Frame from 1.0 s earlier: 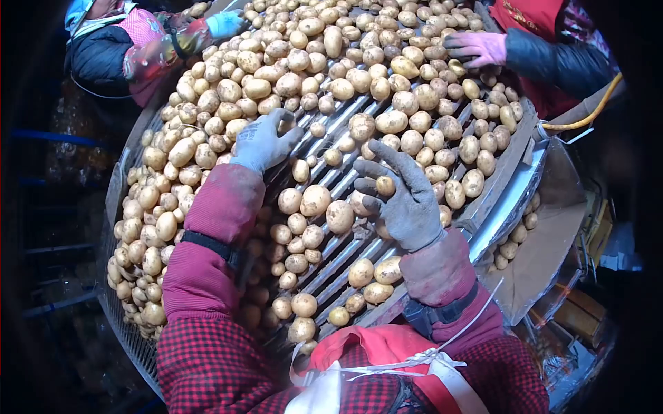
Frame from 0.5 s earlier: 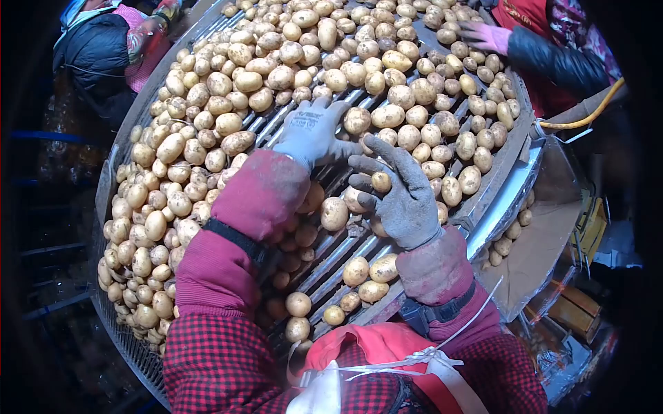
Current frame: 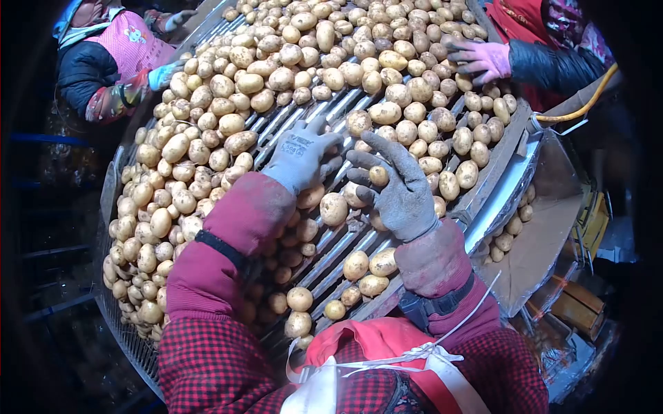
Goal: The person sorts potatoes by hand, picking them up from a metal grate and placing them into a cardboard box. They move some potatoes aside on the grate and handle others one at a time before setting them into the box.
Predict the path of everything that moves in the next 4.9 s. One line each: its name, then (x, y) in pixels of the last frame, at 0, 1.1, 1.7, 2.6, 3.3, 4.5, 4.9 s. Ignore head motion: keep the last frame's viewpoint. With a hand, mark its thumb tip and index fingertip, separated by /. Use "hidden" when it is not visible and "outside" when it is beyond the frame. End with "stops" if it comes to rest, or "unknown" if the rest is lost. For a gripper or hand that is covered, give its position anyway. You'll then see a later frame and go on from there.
handful of small potatoes: (378, 176) hidden (398, 167) (403, 164) (398, 169) (416, 168) (562, 266)
left hand: (332, 162)/(340, 140) (427, 199)/(426, 141) (326, 164)/(321, 154) (334, 240)/(354, 222) (339, 203)/(348, 183) (364, 241)/(375, 225) (462, 325)/(484, 316)
right hand: (386, 160)/(369, 138) (413, 145)/(372, 135) (373, 186)/(404, 136) (392, 176)/(398, 130) (381, 182)/(399, 131) (396, 185)/(427, 142) (595, 266)/(581, 246)

